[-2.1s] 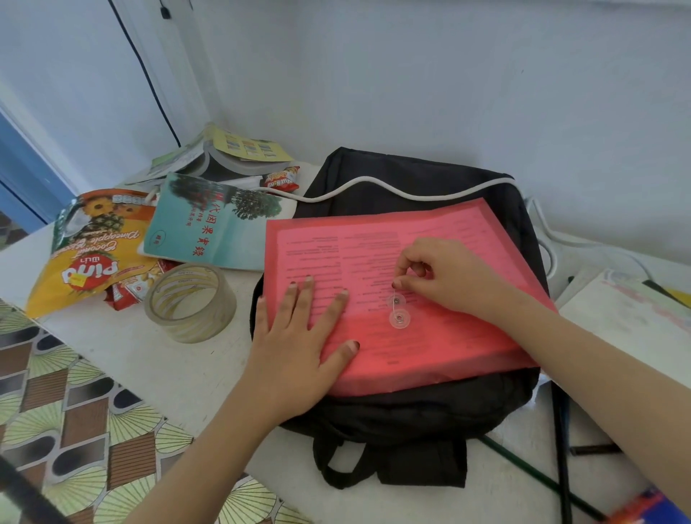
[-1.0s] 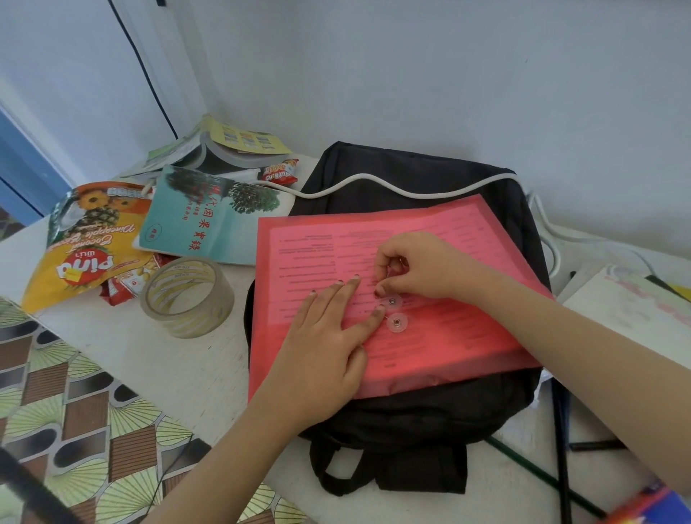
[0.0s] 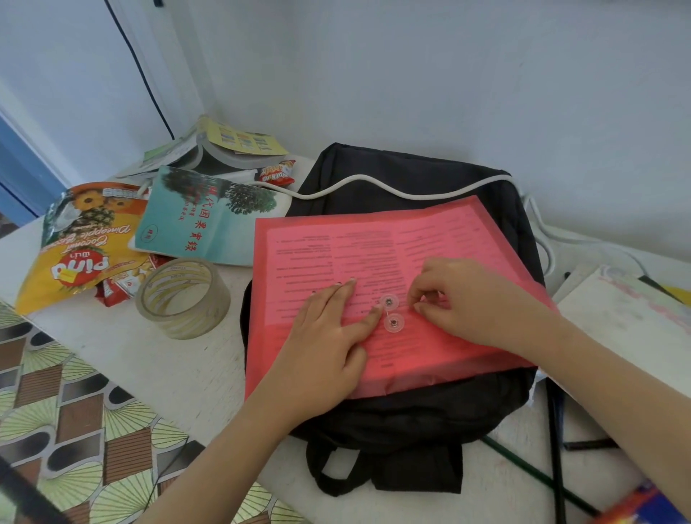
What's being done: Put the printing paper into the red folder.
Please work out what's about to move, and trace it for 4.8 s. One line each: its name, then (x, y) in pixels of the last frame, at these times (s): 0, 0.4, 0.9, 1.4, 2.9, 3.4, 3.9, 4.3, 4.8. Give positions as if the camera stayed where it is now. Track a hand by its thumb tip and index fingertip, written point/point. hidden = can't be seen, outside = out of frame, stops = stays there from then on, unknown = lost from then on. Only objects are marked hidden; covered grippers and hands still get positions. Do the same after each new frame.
left hand: (359, 339)/(383, 299) (361, 340)/(383, 298) (363, 341)/(343, 258) (360, 343)/(387, 312) (359, 344)/(347, 265) (362, 340)/(350, 265) (363, 341)/(372, 279) (358, 340)/(384, 307) (356, 342)/(384, 309)
right hand: (410, 298)/(405, 300) (404, 327)/(401, 329) (366, 324)/(354, 332) (376, 294)/(373, 292) (360, 301)/(357, 303) (379, 283)/(377, 286) (373, 286)/(372, 288) (381, 286)/(383, 285) (402, 287)/(402, 292)

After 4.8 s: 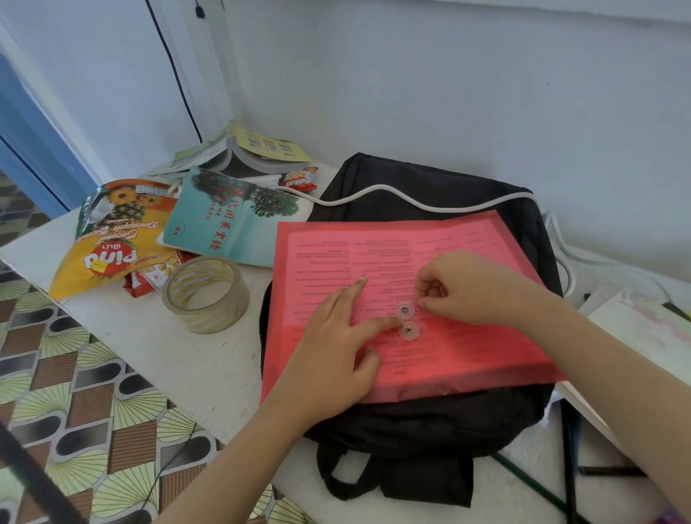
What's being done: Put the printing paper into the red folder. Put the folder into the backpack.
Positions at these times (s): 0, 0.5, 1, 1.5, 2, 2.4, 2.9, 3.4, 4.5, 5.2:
red plastic folder: (410, 307) (412, 308) (414, 308) (410, 305) (409, 305) (408, 306) (401, 312) (394, 319) (508, 348) (492, 318)
black backpack: (410, 322) (410, 322) (410, 322) (410, 322) (410, 322) (410, 322) (410, 322) (410, 322) (410, 322) (345, 296)
left hand: (372, 349)/(401, 318) (375, 349)/(391, 312) (374, 349)/(388, 311) (372, 347)/(386, 302) (374, 347)/(385, 308) (374, 344)/(387, 306) (373, 363)/(377, 314) (345, 336)/(364, 308) (319, 443)/(381, 399) (375, 319)/(390, 300)
right hand: (419, 298)/(418, 303) (411, 308)/(412, 308) (390, 308)/(396, 309) (390, 292)/(393, 298) (404, 291)/(404, 294) (462, 286)/(450, 253) (506, 310)/(497, 272) (498, 354)/(468, 312) outside/(599, 480) (527, 496)/(587, 442)

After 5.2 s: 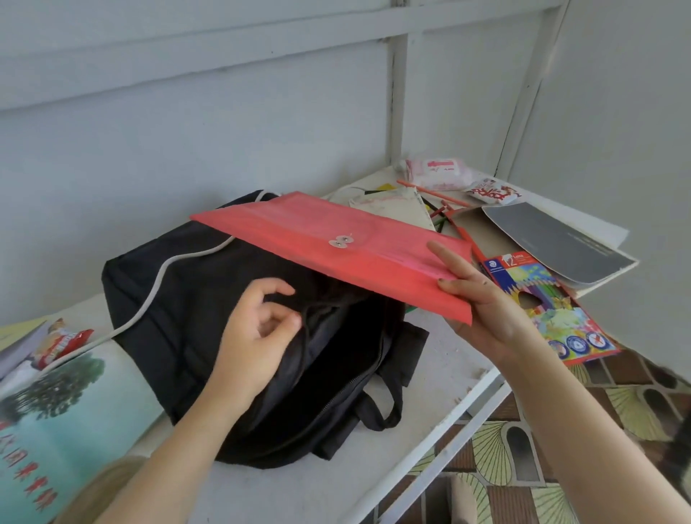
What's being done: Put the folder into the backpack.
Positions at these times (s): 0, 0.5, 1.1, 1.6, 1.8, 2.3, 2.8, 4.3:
red plastic folder: (343, 244) (358, 247) (365, 245) (370, 243) (373, 242) (381, 233) (434, 240) (391, 324)
black backpack: (265, 330) (269, 332) (272, 334) (276, 332) (277, 331) (267, 328) (263, 323) (232, 300)
left hand: (297, 316)/(296, 291) (225, 298)/(248, 272) (277, 318)/(263, 259) (243, 319)/(258, 272) (290, 343)/(285, 275) (255, 310)/(300, 272) (250, 310)/(295, 278) (233, 292)/(273, 258)
right hand: (432, 286)/(419, 244) (422, 282)/(413, 244) (410, 284)/(405, 252) (407, 286)/(402, 257) (406, 286)/(402, 257) (411, 271)/(412, 235) (467, 308)/(483, 249) outside/(477, 407)

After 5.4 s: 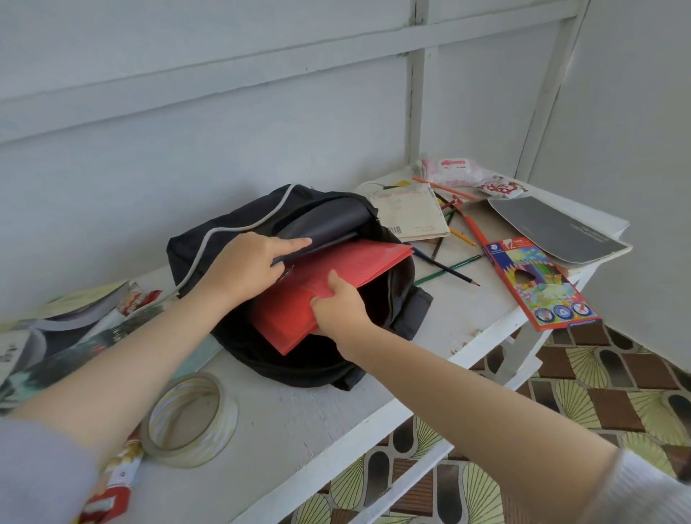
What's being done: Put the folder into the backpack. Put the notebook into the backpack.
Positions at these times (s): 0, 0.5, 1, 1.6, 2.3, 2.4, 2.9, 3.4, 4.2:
red plastic folder: (318, 286) (307, 286) (313, 312) stops
black backpack: (294, 283) (296, 284) (297, 282) (328, 261) stops
worn cream notebook: (408, 213) (408, 213) (408, 213) (409, 210) (433, 151) (445, 143) (457, 177) (451, 182) (421, 168)
left hand: (277, 257)/(309, 232) (280, 265)/(312, 232) (347, 206)/(352, 202) (383, 218)/(370, 200) (410, 173)/(376, 130) (423, 171)/(405, 113) (437, 197)/(444, 151) (427, 203)/(444, 184) (403, 164)/(433, 148)
right hand: (315, 300)/(333, 267) (292, 301)/(312, 268) (403, 237)/(392, 241) (431, 210)/(432, 188) (469, 161)/(467, 114) (480, 165)/(474, 118) (486, 169)/(486, 147) (471, 169)/(477, 165) (453, 153)/(432, 158)

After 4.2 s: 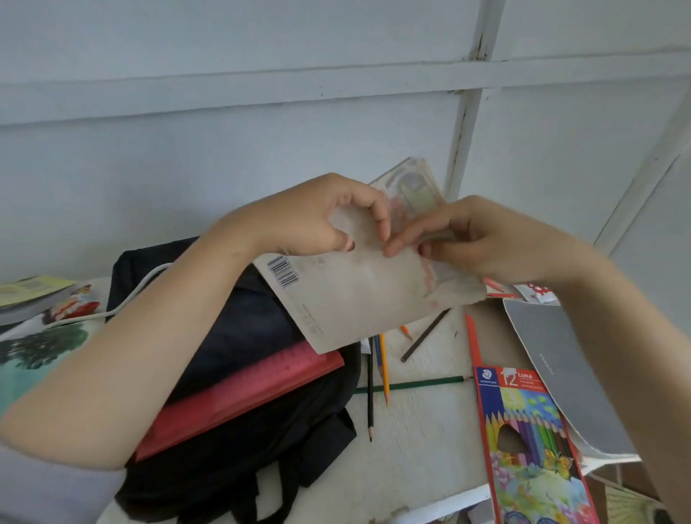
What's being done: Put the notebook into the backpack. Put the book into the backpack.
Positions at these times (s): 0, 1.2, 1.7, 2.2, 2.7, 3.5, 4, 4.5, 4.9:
black backpack: (232, 367) (211, 358) (190, 357) (193, 335) (198, 335) (184, 330) (190, 355) (166, 359) (174, 356)
worn cream notebook: (369, 261) (332, 360) (275, 404) (261, 324) (221, 290) (215, 290) (223, 293) hidden hidden
gray paperback book: (567, 378) (567, 378) (567, 378) (567, 378) (567, 378) (567, 378) (567, 378) (567, 378) (584, 371)
left hand: (350, 248)/(386, 240) (203, 349)/(244, 337) (202, 303)/(236, 288) (183, 247)/(226, 236) (174, 234)/(219, 223) (144, 213)/(187, 207) (161, 256)/(207, 247) (291, 341)/(319, 326) (355, 400)/(386, 370)
right hand: (423, 251)/(384, 254) (380, 390)/(360, 365) (334, 436)/(302, 414) (273, 334)/(282, 307) (237, 310)/(245, 286) (199, 321)/(256, 303) (229, 320)/(256, 325) (479, 397)/(472, 376) (610, 445)/(652, 429)

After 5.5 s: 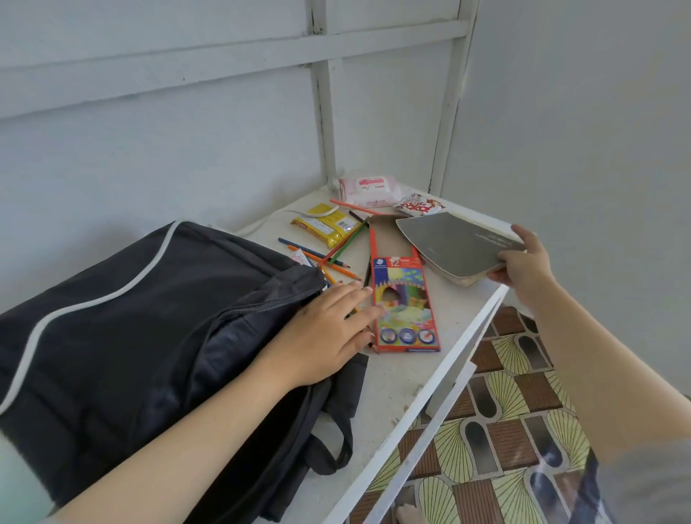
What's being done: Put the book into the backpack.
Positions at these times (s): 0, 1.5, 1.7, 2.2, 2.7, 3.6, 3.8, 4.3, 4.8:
black backpack: (173, 367) (173, 367) (173, 367) (187, 386) (191, 383) (180, 368) (191, 363) (182, 372) (176, 372)
gray paperback book: (458, 245) (253, 262) (273, 270) (285, 314) (284, 346) (227, 439) (162, 393) (153, 341) (128, 331)
red colored-pencil box: (403, 303) hidden hidden (319, 264) stops
left hand: (369, 328)/(377, 307) (261, 262)/(191, 214) (280, 349)/(238, 260) (187, 301)/(160, 247) (167, 340)/(209, 304) (144, 272)/(182, 219) (144, 268)/(182, 217) (121, 271)/(158, 217) (110, 263)/(151, 210)
right hand: (503, 258)/(510, 226) (347, 282)/(343, 235) (359, 293)/(359, 248) (381, 315)/(379, 271) (384, 330)/(378, 286) (366, 343)/(340, 299) (303, 318)/(277, 280) (196, 338)/(218, 285) (183, 320)/(227, 304)

